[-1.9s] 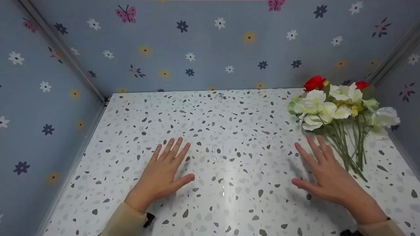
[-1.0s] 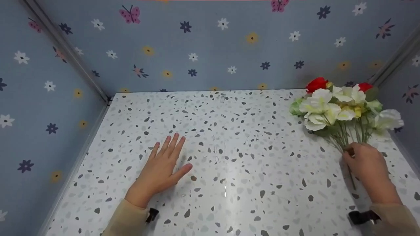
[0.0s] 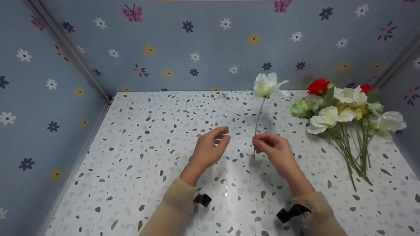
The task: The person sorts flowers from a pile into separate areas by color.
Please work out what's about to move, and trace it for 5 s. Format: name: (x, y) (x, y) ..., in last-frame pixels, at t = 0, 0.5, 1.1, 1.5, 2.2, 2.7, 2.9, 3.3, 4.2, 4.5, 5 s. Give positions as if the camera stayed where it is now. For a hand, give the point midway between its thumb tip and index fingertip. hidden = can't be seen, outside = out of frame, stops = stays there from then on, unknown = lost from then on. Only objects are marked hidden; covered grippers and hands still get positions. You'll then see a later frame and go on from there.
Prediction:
white poppy flower: (262, 106) (232, 113) (228, 104) (205, 98) (120, 124) stops
white poppy flower: (335, 128) (335, 128) (335, 128) (335, 128) (335, 128) (333, 129) (332, 129) (330, 129) (328, 114) (287, 122) (263, 129)
left hand: (224, 129) (230, 134) (227, 131) (194, 123) (110, 140) (106, 142) (106, 145) (107, 145) (195, 134) (226, 148) (246, 164)
right hand: (250, 137) (228, 146) (225, 150) (264, 140) (339, 144) (338, 147) (337, 148) (337, 148) (311, 128) (274, 135) (251, 145)

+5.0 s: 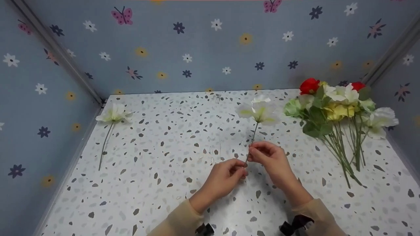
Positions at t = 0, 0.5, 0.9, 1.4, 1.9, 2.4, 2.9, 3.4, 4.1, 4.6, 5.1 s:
white poppy flower: (255, 129) (250, 129) (251, 128) (219, 106) (141, 106) (115, 110) stops
pale green rose: (316, 129) (316, 129) (316, 129) (316, 129) (316, 129) (316, 129) (311, 129) (312, 127) (321, 116) (289, 119) (263, 127)
left hand: (241, 165) (240, 166) (240, 165) (210, 141) (137, 131) (106, 136) (105, 129) (105, 136) (140, 114) (211, 130) (250, 168)
right hand: (245, 145) (242, 146) (242, 146) (273, 133) (322, 133) (324, 143) (324, 144) (325, 142) (318, 130) (278, 130) (252, 142)

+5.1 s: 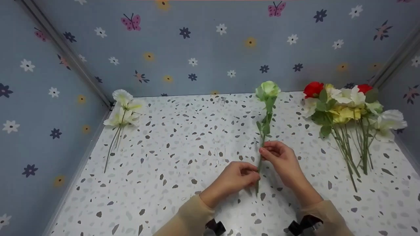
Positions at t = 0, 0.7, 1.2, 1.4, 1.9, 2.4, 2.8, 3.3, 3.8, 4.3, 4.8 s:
pale green rose: (266, 128) (254, 123) (261, 122) (263, 122) (223, 107) (182, 105) (169, 114) (167, 124) (168, 125) stops
left hand: (255, 170) (255, 171) (250, 167) (248, 164) (215, 141) (177, 136) (161, 142) (155, 149) (155, 151) (159, 151) (159, 152)
right hand: (256, 144) (250, 147) (251, 146) (253, 144) (302, 132) (340, 138) (338, 142) (336, 144) (333, 143) (332, 142) (331, 137)

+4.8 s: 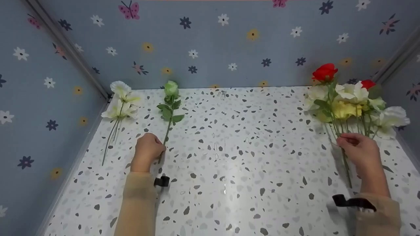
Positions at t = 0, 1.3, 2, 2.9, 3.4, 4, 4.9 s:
red rose: (331, 111) (229, 120) (229, 114) (229, 103) (216, 101) (205, 117) (204, 117)
left hand: (158, 146) (231, 141) (231, 138) (229, 137) (211, 128) (200, 133) (194, 138)
right hand: (332, 133) (232, 159) (229, 162) (247, 151) (319, 130) (333, 140) (334, 141)

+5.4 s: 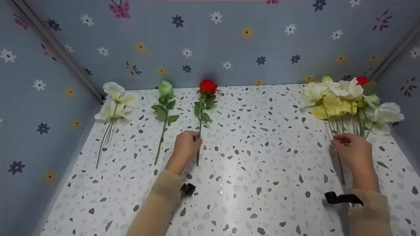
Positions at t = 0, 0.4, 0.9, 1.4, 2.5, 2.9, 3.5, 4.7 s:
white poppy flower: (323, 107) (323, 106) (323, 101) (306, 83) (223, 102) (221, 97) (231, 100) (125, 87)
left hand: (196, 137) (194, 136) (195, 132) (213, 129) (225, 130) (226, 130) (231, 138) (122, 112)
right hand: (327, 135) (326, 135) (321, 130) (296, 123) (228, 159) (228, 159) (229, 160) (331, 131)

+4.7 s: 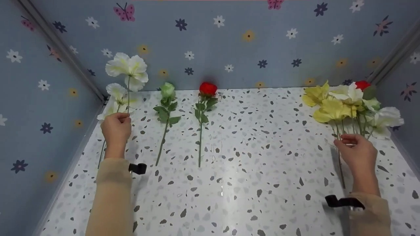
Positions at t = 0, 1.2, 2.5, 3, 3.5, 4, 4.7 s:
white poppy flower: (129, 88) (128, 108) stops
yellow poppy flower: (336, 123) (336, 124) (315, 109) (274, 116) (275, 116) (274, 114) (278, 114)
left hand: (124, 113) (117, 135) (206, 124) (246, 145) (256, 162) (257, 161) (254, 157)
right hand: (331, 135) (330, 143) (301, 124) (262, 133) (261, 134) (260, 134) (267, 133)

